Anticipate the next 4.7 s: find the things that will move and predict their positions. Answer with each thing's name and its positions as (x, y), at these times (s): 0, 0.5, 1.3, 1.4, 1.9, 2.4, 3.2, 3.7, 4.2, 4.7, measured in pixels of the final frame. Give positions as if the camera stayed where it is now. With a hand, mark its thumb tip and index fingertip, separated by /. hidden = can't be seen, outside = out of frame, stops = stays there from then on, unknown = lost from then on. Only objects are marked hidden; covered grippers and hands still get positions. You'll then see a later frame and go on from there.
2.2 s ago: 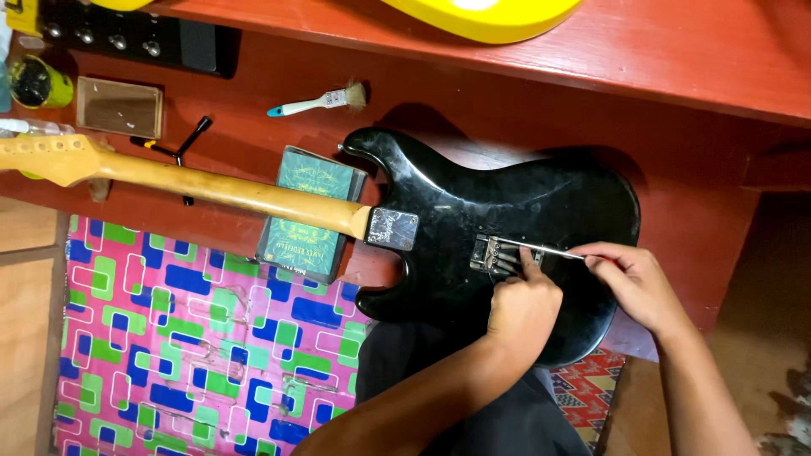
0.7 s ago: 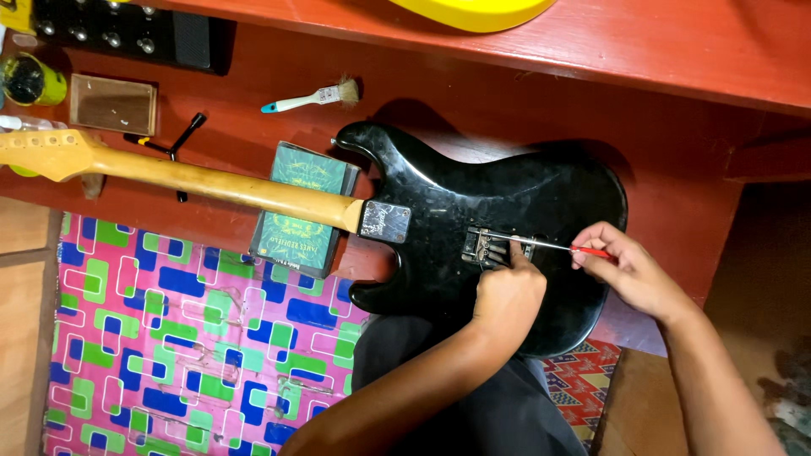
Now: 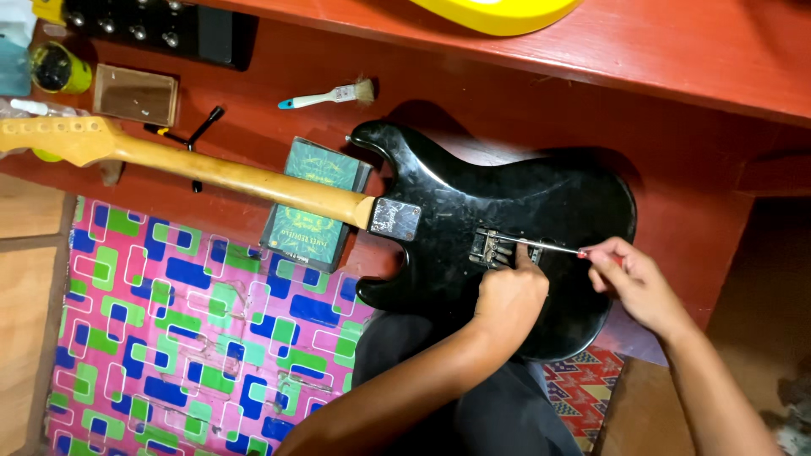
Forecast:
red-handled screwdriver: (560, 250) (560, 253) (563, 286) (562, 288) (563, 282) (569, 284) (593, 300) (558, 256) stops
left hand: (522, 278)/(520, 252) (519, 274)/(518, 259) (522, 258)/(521, 252) (521, 257)/(522, 252) (521, 257)/(520, 255) (523, 257)/(521, 256) (523, 262)/(521, 264) (520, 276)/(521, 255) stops
right hand: (594, 255)/(580, 257) (596, 251)/(584, 274) (583, 293)/(565, 293) (583, 294)/(567, 295) (583, 293)/(581, 280) (588, 293)/(586, 286) (625, 308)/(602, 302) (589, 262)/(569, 262) (591, 255)/(567, 266) (590, 252)/(564, 267)

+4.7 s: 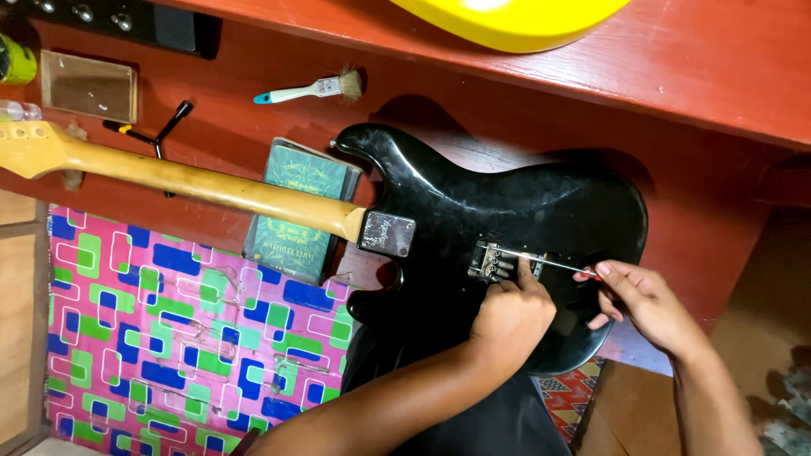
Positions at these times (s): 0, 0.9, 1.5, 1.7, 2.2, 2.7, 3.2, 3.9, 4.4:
red-handled screwdriver: (561, 265) (567, 267) (564, 266) (566, 262) (593, 300) (560, 307) (560, 304) (559, 301) (566, 296)
left hand: (524, 288)/(525, 267) (517, 289)/(526, 263) (516, 290)/(527, 263) (516, 290)/(525, 262) (512, 281)/(509, 293) (524, 259)/(522, 263) (514, 266)/(521, 261) (529, 265)/(527, 265) (528, 264)/(527, 264)
right hand: (601, 268)/(572, 279) (608, 270)/(604, 270) (603, 272)/(596, 283) (597, 274)/(586, 275) (635, 316)/(607, 309) (583, 319)/(567, 307) (590, 313)/(570, 307) (589, 308)/(569, 305) (584, 307)/(582, 293)

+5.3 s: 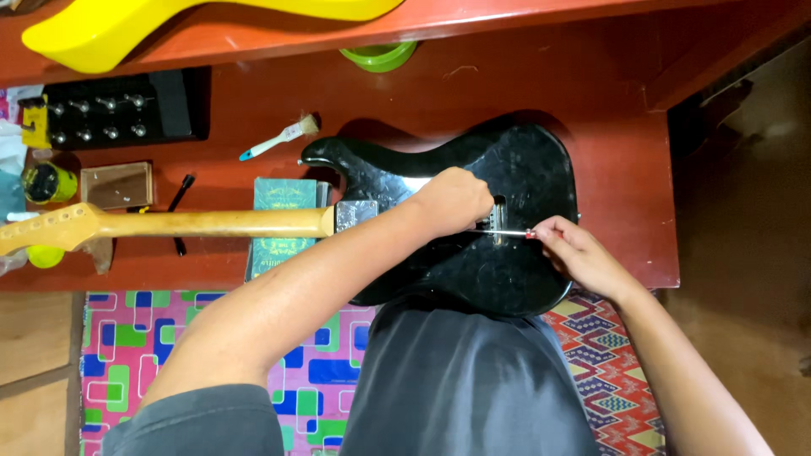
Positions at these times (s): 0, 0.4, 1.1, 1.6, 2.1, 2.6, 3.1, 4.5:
red-handled screwdriver: (517, 233) (544, 236) (511, 211) (507, 211) (510, 211) (511, 212) (512, 214) (527, 242)
left hand: (471, 222)/(471, 216) (476, 217)/(474, 228) (480, 240)/(478, 218) (482, 242)/(480, 222) (485, 243)/(480, 221) (484, 242)/(480, 225) (481, 241)/(479, 222) (476, 222)/(475, 220)
right hand: (542, 231)/(536, 242) (573, 228)/(562, 246) (536, 202)/(523, 212) (536, 200)/(523, 212) (535, 197)/(523, 215) (534, 199)/(523, 216) (543, 203)/(551, 218) (552, 246)/(539, 243)

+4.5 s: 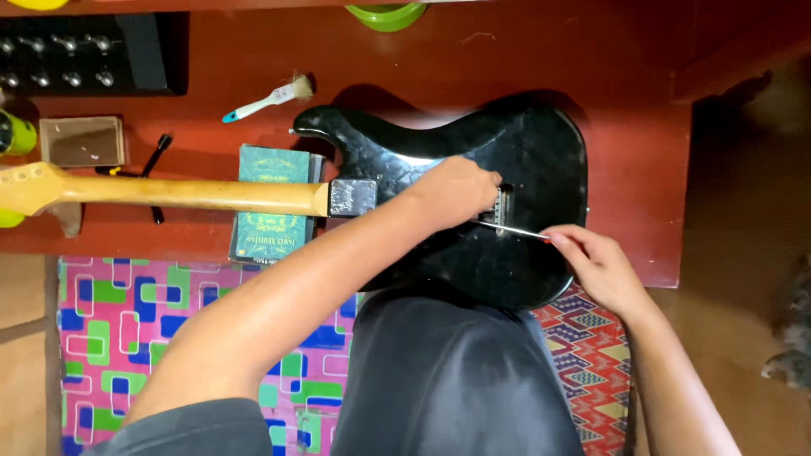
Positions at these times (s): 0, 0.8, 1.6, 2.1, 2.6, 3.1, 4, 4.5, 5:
red-handled screwdriver: (528, 233) (516, 226) (519, 215) (523, 218) (527, 219) (600, 208) (517, 201) stops
left hand: (476, 208)/(476, 206) (474, 208)/(475, 204) (478, 207)/(477, 203) (480, 209)/(477, 206) (477, 208)/(477, 205) (483, 208)/(484, 212) (484, 226)/(480, 201) stops
right hand: (554, 240)/(540, 235) (545, 220)/(528, 226) (544, 212)/(538, 204) (544, 214)/(545, 222) (544, 220)/(542, 216) (629, 220)/(615, 226) (550, 193)/(535, 202) stops

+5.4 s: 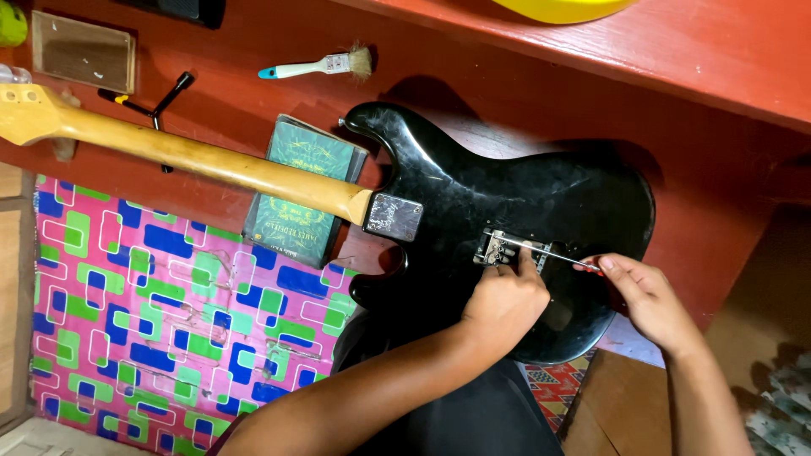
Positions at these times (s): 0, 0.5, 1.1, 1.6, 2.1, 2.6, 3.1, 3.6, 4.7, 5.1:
red-handled screwdriver: (564, 258) (563, 258) (566, 257) (572, 256) (570, 256) (615, 284) (557, 302) (560, 292) (570, 299) (572, 298)
left hand: (521, 279)/(525, 256) (514, 279)/(525, 261) (513, 279)/(522, 269) (514, 280)/(522, 270) (513, 279)/(523, 264) (518, 261)/(514, 271) (521, 259)/(523, 259) (518, 257)/(521, 258) stops
right hand: (604, 263)/(580, 265) (601, 261)/(579, 268) (618, 261)/(602, 287) (607, 266)/(608, 283) (603, 269)/(601, 260) (650, 300)/(630, 305) (591, 310)/(571, 299) (597, 303)/(574, 298) (597, 302)/(584, 300) (597, 306)/(581, 299)

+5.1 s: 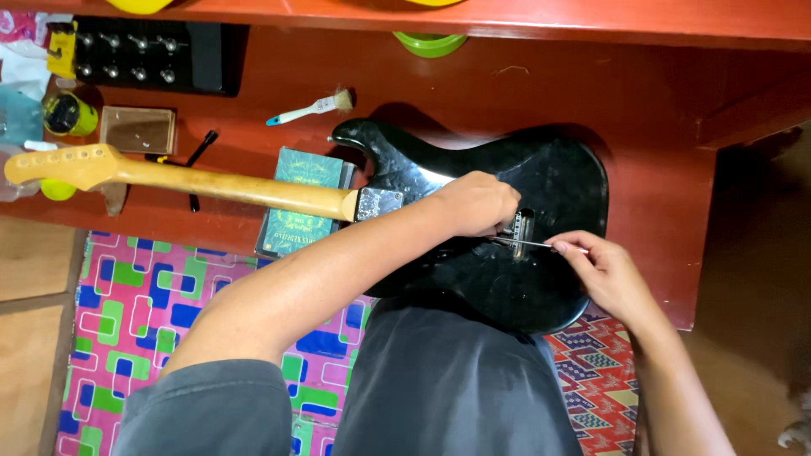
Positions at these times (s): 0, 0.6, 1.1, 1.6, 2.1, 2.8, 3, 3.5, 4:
red-handled screwdriver: (537, 244) (539, 244) (538, 247) (544, 258) (527, 214) (495, 203) (497, 200) (445, 210) (121, 220)
left hand: (490, 226)/(488, 229) (494, 232)/(491, 229) (492, 236)/(491, 231) (492, 228)/(489, 230) (448, 214)/(452, 209) (457, 216)/(459, 213) (456, 211)/(459, 207) (395, 240)/(406, 228) (154, 242)/(178, 242)
right hand: (559, 245)/(546, 246) (566, 247)/(556, 254) (559, 250)/(554, 261) (568, 262)/(557, 289) (522, 246)/(522, 221) (505, 231)/(500, 210) (504, 228)/(501, 210) (451, 250)/(455, 238) (175, 303)/(187, 279)

